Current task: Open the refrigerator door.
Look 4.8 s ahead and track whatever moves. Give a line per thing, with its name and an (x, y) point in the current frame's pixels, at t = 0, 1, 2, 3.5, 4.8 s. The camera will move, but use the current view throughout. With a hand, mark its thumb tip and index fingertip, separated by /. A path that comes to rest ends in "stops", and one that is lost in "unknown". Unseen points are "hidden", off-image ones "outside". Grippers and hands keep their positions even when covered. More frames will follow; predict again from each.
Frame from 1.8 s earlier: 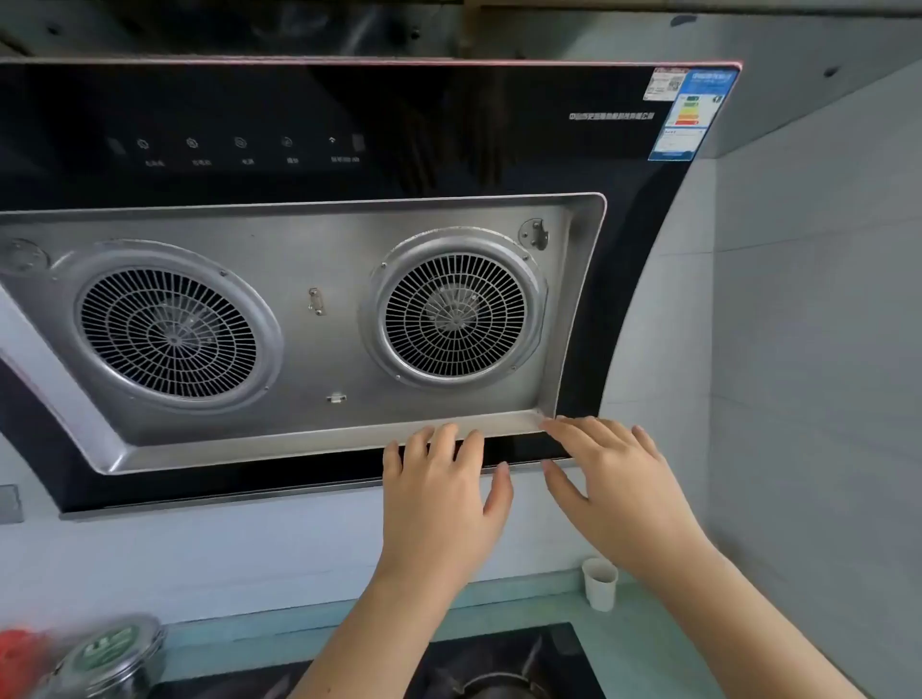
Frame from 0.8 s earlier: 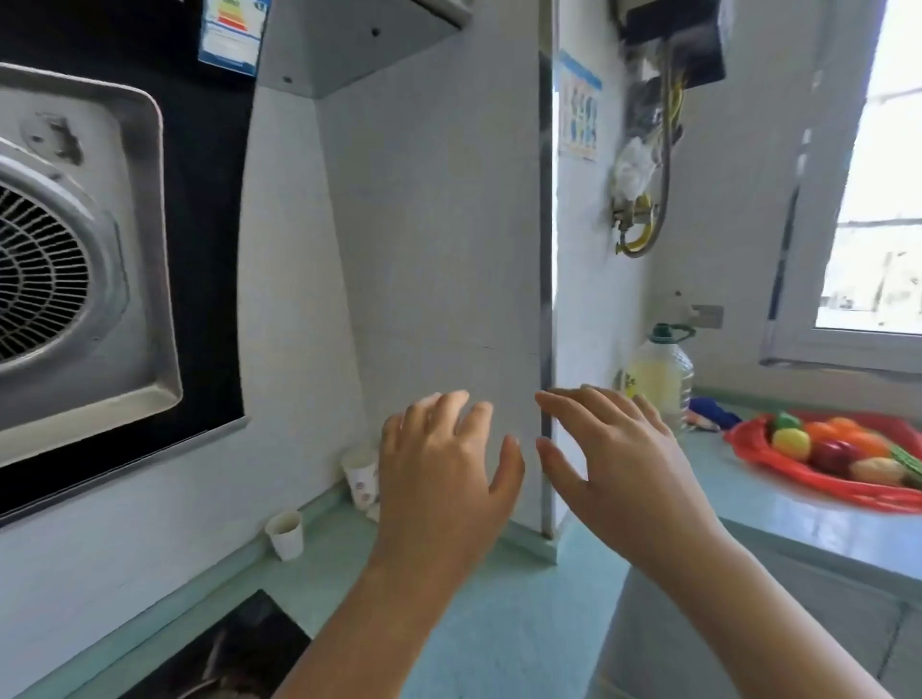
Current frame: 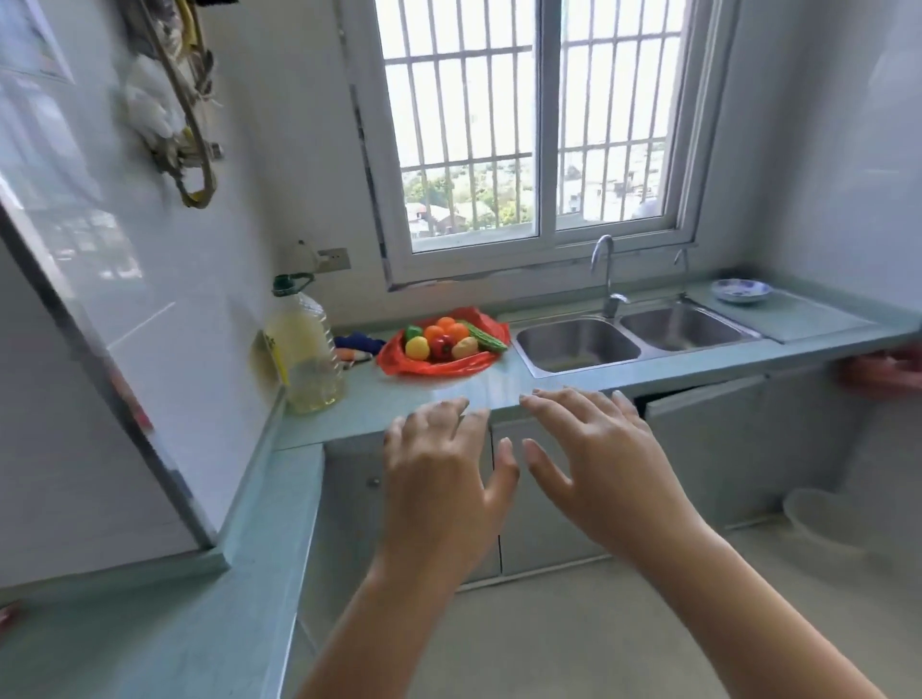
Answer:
left hand: (503, 442)/(482, 420) outside unknown
right hand: (527, 438)/(525, 403) outside unknown

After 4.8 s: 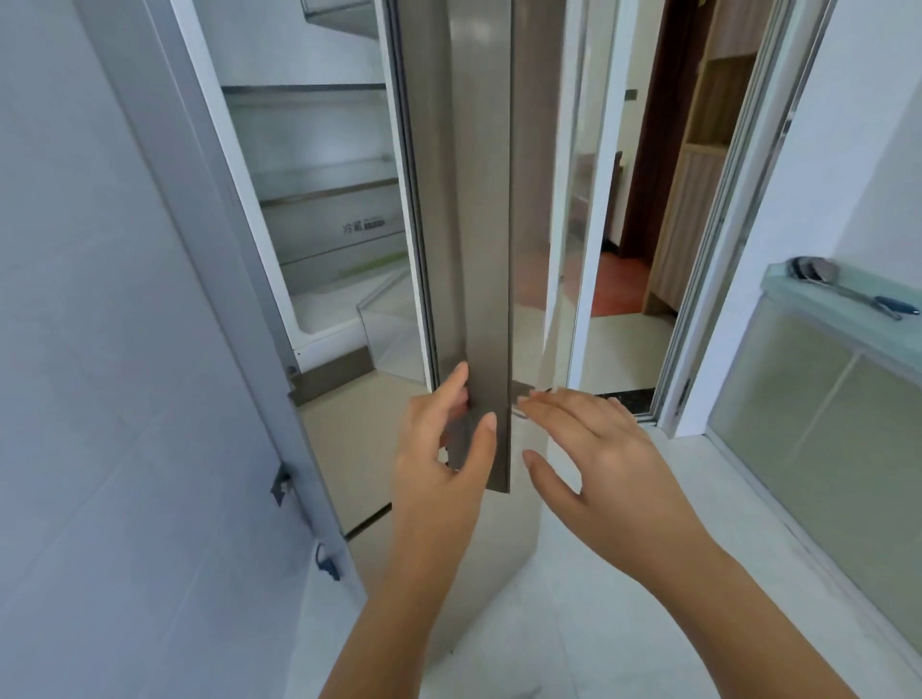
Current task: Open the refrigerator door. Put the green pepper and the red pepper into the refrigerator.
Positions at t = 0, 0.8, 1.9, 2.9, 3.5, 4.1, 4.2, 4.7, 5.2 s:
upper refrigerator door: (478, 231) (818, 184) (747, 149) (736, 117) (715, 124) (715, 124) (715, 124) hidden hidden
left hand: (492, 421)/(472, 364) (742, 472)/(708, 408) (677, 373)/(673, 342) (812, 253)/(803, 236) (810, 250)/(803, 235) (887, 313)/(907, 300) outside outside unknown
right hand: (528, 449)/(519, 404) (833, 494)/(783, 430) (718, 358)/(755, 309) (836, 259)/(856, 240) (831, 258)/(856, 219) outside outside outside unknown

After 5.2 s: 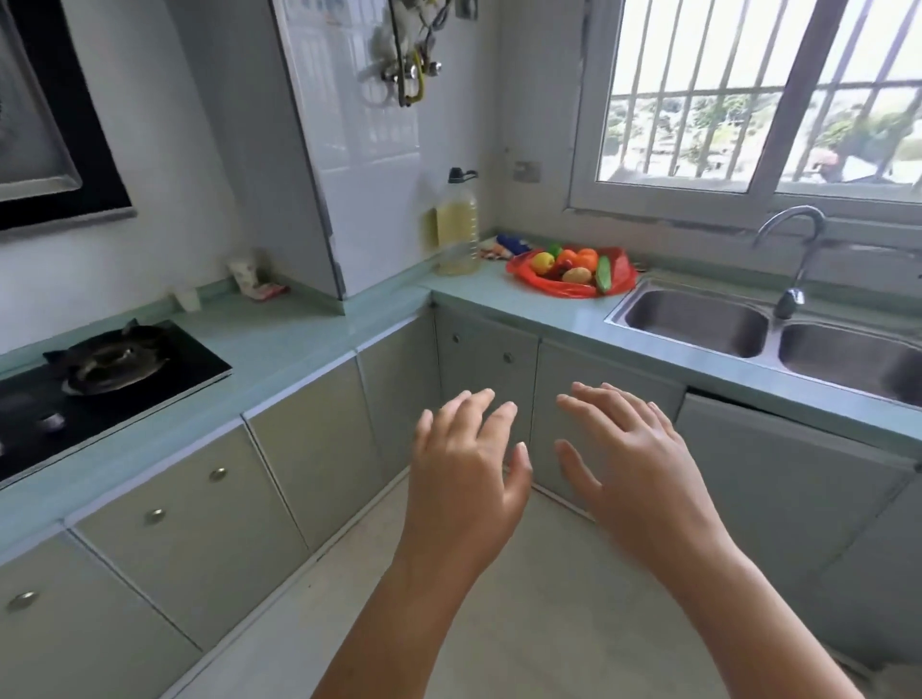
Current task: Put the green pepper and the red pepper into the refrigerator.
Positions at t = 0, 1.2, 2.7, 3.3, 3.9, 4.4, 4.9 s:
red bell pepper: (559, 271) (559, 271) (559, 271) (559, 271) (562, 271) (562, 267) (566, 248)
left hand: (518, 443)/(506, 410) (503, 255)/(505, 251) (537, 231)/(540, 234) (553, 248)/(553, 243) (561, 253)/(556, 243) (560, 256)/(555, 243) (554, 246)/(551, 236)
right hand: (564, 439)/(562, 406) (534, 255)/(541, 246) (554, 248)/(563, 246) (554, 263)/(570, 258) (547, 272)/(570, 264) (549, 269)/(570, 261) (555, 246)/(575, 242)

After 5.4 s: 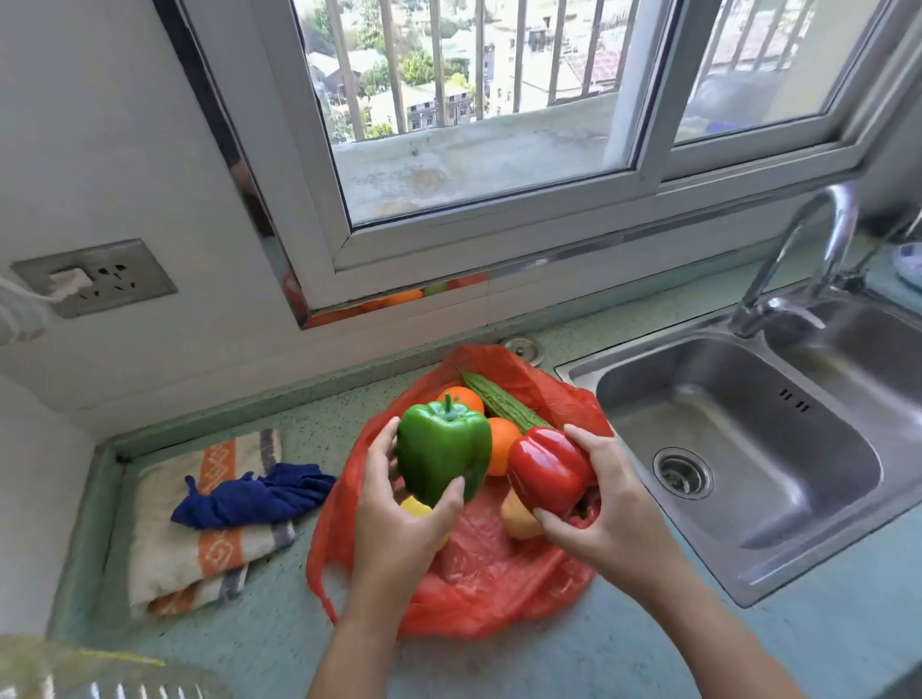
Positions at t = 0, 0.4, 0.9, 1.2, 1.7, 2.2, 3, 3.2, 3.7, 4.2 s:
green bell pepper: (444, 451) (640, 500) outside hidden hidden hidden hidden hidden hidden hidden
red bell pepper: (550, 471) (762, 532) outside hidden hidden hidden hidden hidden hidden hidden
left hand: (467, 483)/(407, 413) (669, 560)/(605, 451) outside unknown
right hand: (532, 514)/(554, 424) (726, 577)/(789, 490) outside unknown

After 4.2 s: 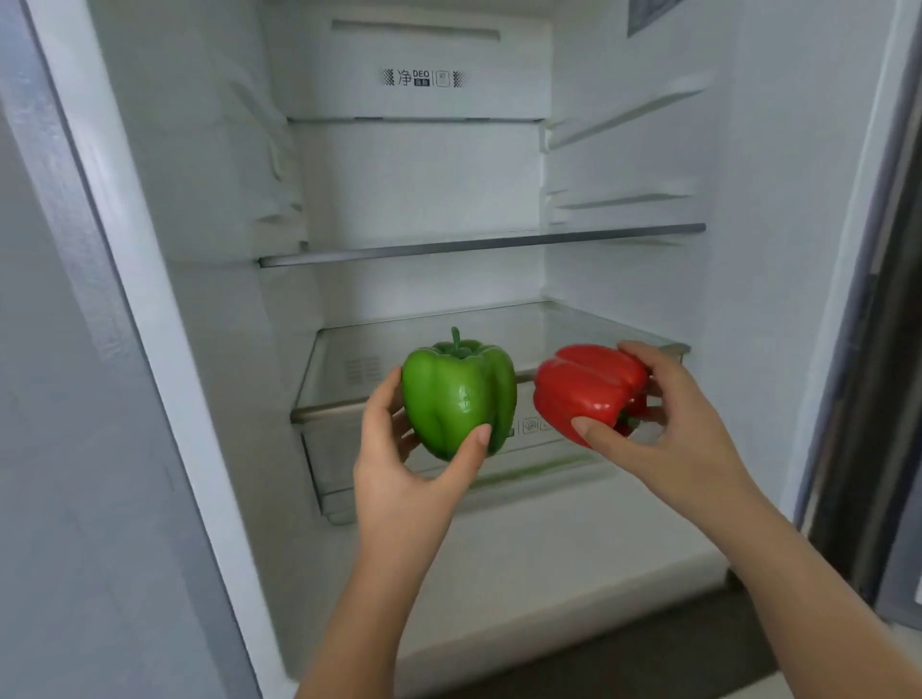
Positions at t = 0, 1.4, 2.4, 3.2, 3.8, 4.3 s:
green bell pepper: (458, 399) (399, 316) (402, 309) stops
red bell pepper: (591, 393) (459, 310) (454, 303) (466, 301) (466, 301) hidden
left hand: (491, 435)/(420, 362) (407, 321)/(370, 292) (413, 317)/(386, 295) (419, 332)/(389, 302) (401, 432)/(381, 419) outside
right hand: (568, 427)/(611, 340) (441, 308)/(432, 280) (438, 302)/(430, 276) (469, 320)/(476, 290) (441, 404)/(432, 375) (216, 671)/(206, 597)

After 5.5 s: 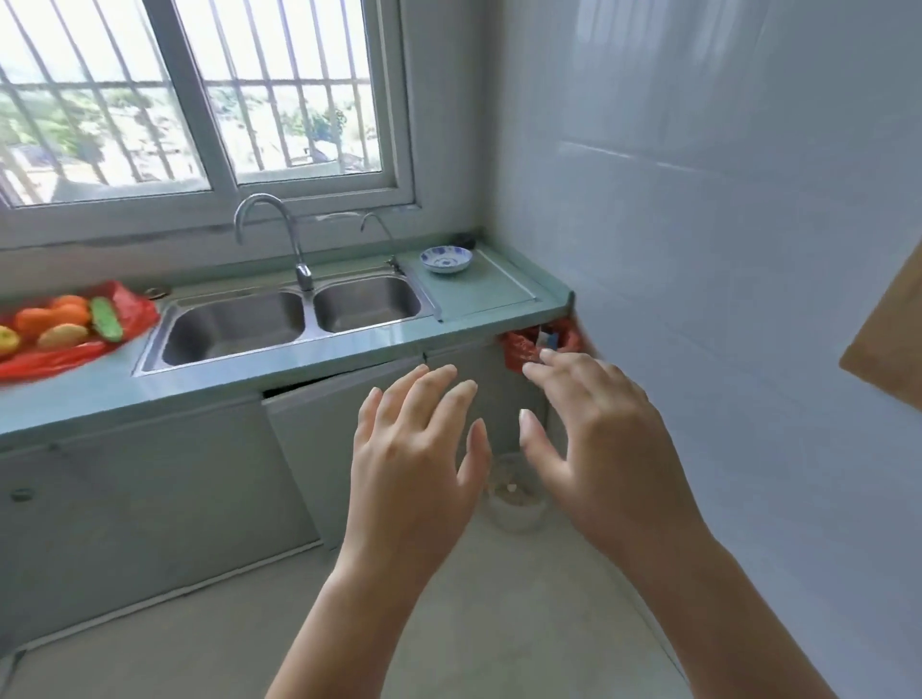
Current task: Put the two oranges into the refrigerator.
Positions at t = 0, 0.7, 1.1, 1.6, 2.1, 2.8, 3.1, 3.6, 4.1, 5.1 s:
orange: (33, 323) (33, 323) (33, 323) (33, 323) (33, 323) (33, 323) (33, 323) (37, 320) (24, 315) (28, 258)
orange: (69, 317) (69, 317) (69, 317) (69, 317) (69, 317) (69, 317) (69, 317) (65, 319) (63, 323) (73, 260)
left hand: (472, 418)/(463, 390) (233, 314)/(224, 306) (2, 320)/(3, 312) outside outside outside (13, 306)/(15, 299) (38, 315)/(34, 306) (24, 311)/(21, 301) (18, 261)/(32, 247)
right hand: (530, 406)/(531, 370) (268, 292)/(270, 281) (62, 301)/(67, 286) outside outside (25, 289)/(36, 281) (44, 302)/(60, 290) (47, 316)/(66, 302) (40, 323)/(64, 307) (39, 257)/(79, 241)

